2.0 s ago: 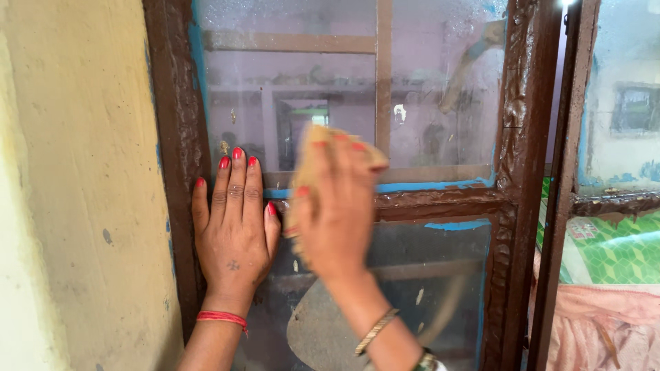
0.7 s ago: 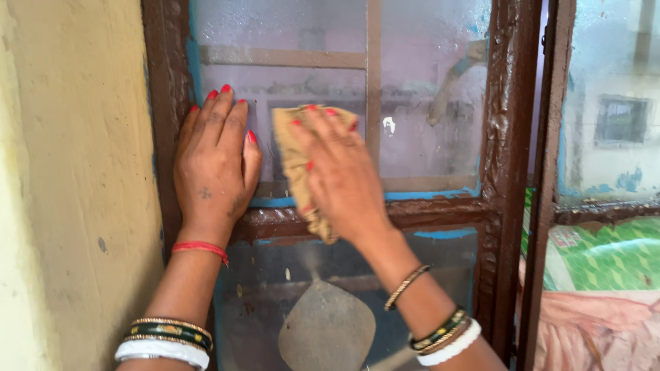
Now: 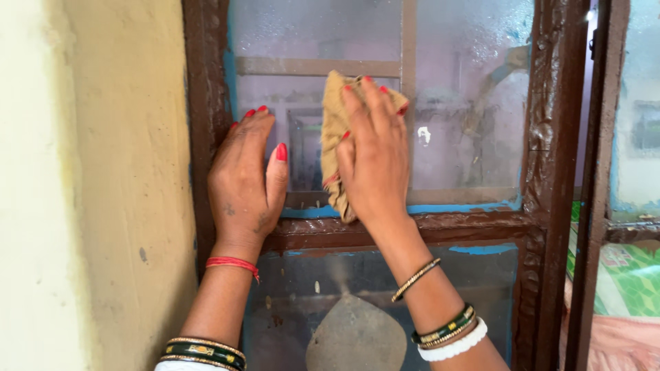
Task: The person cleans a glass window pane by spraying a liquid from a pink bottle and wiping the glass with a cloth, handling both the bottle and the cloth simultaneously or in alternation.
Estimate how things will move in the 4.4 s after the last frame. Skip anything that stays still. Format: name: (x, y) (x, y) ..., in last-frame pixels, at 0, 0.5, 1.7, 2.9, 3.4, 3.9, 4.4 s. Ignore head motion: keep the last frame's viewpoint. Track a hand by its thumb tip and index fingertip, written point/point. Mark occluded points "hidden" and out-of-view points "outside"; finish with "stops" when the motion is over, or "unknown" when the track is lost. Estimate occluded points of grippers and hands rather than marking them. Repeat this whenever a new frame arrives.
tan cleaning cloth: (356, 134) (375, 146) (403, 127) (469, 141) (456, 146) (507, 148) (484, 168)
left hand: (279, 147)/(268, 117) (279, 147)/(270, 117) (284, 151)/(272, 121) (301, 155)/(289, 123) (336, 174)/(315, 133) (429, 153)/(420, 110) (419, 156)/(417, 112)
right hand: (349, 141)/(350, 90) (369, 148)/(370, 96) (388, 118)/(396, 80) (457, 131)/(466, 96) (437, 143)/(438, 110) (488, 141)/(494, 105) (474, 161)/(472, 130)

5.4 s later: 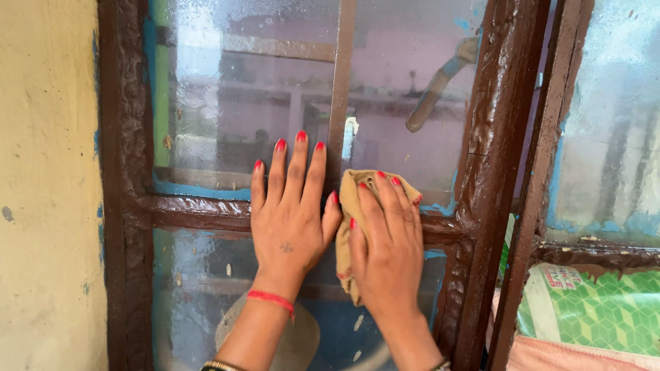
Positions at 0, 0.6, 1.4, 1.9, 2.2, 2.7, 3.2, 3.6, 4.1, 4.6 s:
tan cleaning cloth: (371, 225) (356, 273) (390, 287) (370, 285) (390, 302) (407, 299) (340, 297) (380, 304) (412, 291) (372, 282)
left hand: (333, 193)/(317, 141) (317, 231)/(302, 186) (298, 286)/(282, 243) (298, 286)/(284, 242) (299, 284)/(285, 241) (299, 285)/(287, 241) (293, 288)/(286, 246) (296, 287)/(286, 246) (294, 296)/(289, 255) (287, 299)/(282, 256)
right hand: (359, 224)/(367, 187) (345, 271)/(352, 236) (379, 281)/(394, 252) (360, 280)/(367, 250) (381, 297)/(395, 270) (399, 301)/(402, 271) (338, 305)/(342, 269) (360, 317)/(379, 288) (383, 305)/(406, 274) (354, 295)/(367, 263)

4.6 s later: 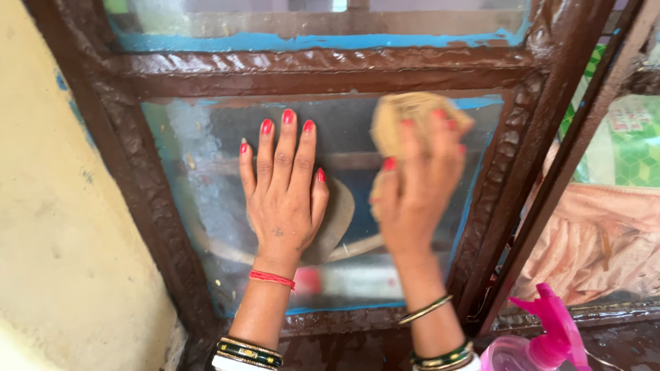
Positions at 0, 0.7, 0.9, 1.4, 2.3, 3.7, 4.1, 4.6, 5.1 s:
tan cleaning cloth: (412, 144) (399, 143) (401, 162) (367, 155) (272, 181) (230, 194) (260, 223) (313, 229) (309, 230)
left hand: (317, 173)/(305, 125) (259, 184)/(243, 139) (252, 192)/(234, 148) (218, 188)/(204, 147) (231, 204)/(213, 159) (178, 241)/(171, 182) (202, 248)/(188, 195) (225, 255)/(206, 207) (252, 272)/(232, 225)
right hand: (391, 162)/(407, 122) (378, 161)/(392, 120) (361, 177)/(396, 141) (341, 178)/(353, 133) (259, 202)/(260, 159) (230, 218)/(226, 187) (263, 238)/(259, 217) (302, 241)/(310, 214) (301, 237)/(309, 212)

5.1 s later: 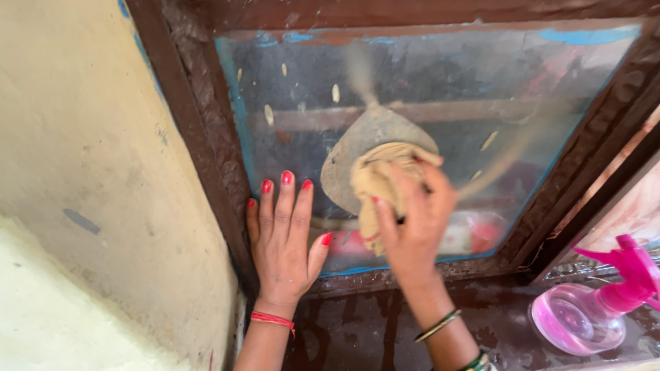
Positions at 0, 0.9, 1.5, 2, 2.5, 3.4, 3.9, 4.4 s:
tan cleaning cloth: (392, 189) (388, 222) (364, 240) (336, 251) (402, 221) (503, 219) (477, 230) (472, 229)
left hand: (327, 235)/(305, 186) (332, 247)/(306, 192) (314, 271)/(293, 221) (327, 266)/(299, 219) (384, 260)/(356, 213) (425, 238)/(404, 191) (432, 230)/(407, 188) (439, 225)/(411, 185)
right hand: (380, 196)/(394, 169) (377, 236)/(388, 212) (354, 255)/(364, 228) (335, 273)/(332, 253) (396, 242)/(396, 219) (490, 226)/(497, 199) (471, 240)/(471, 221) (472, 244)/(470, 225)

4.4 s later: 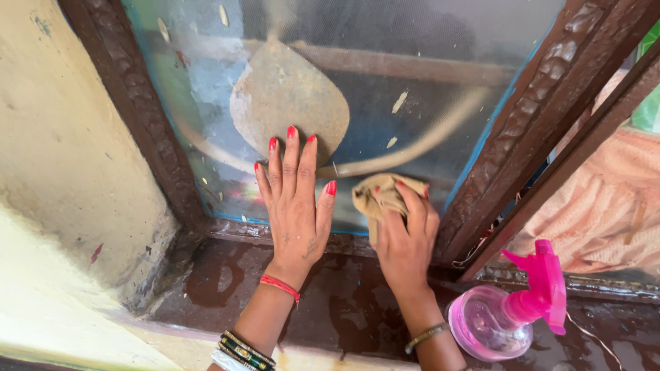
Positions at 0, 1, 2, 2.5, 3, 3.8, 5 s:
tan cleaning cloth: (389, 204) (437, 162) (453, 162) (402, 148) (355, 119) (355, 113) (277, 109)
left hand: (333, 184)/(311, 137) (346, 189)/(323, 138) (316, 141)/(285, 79) (291, 140)/(268, 87) (272, 123)/(242, 68) (237, 125)/(208, 65) (193, 104)/(149, 23)
right hand: (386, 220)/(386, 198) (416, 176)/(429, 146) (436, 155)/(456, 130) (388, 145)/(408, 115) (341, 121)/(348, 97) (345, 109)/(358, 77) (267, 111)/(270, 80)

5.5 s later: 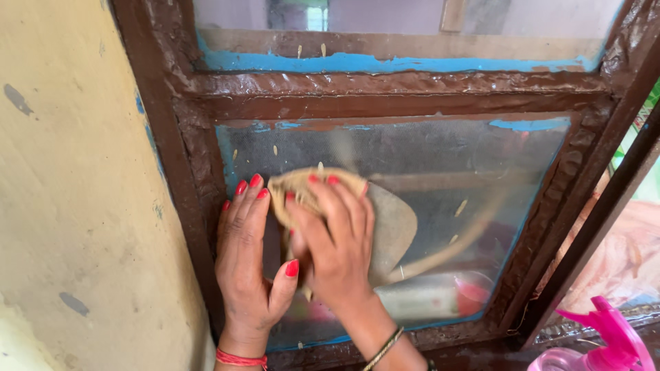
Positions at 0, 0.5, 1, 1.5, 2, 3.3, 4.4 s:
tan cleaning cloth: (315, 216) (337, 183) (349, 194) (327, 268) (288, 272) (295, 299) (380, 280)
left hand: (295, 254)/(260, 192) (246, 274)/(237, 203) (233, 281)/(224, 209) (231, 275)/(216, 211) (241, 278)/(226, 215) (279, 314)/(259, 258) (304, 332)/(280, 283)
right hand: (305, 227)/(303, 198) (321, 185)/(333, 147) (332, 199)/(341, 167) (314, 270)/(311, 255) (279, 292)/(277, 276) (281, 323)/(276, 308) (364, 283)/(367, 263)

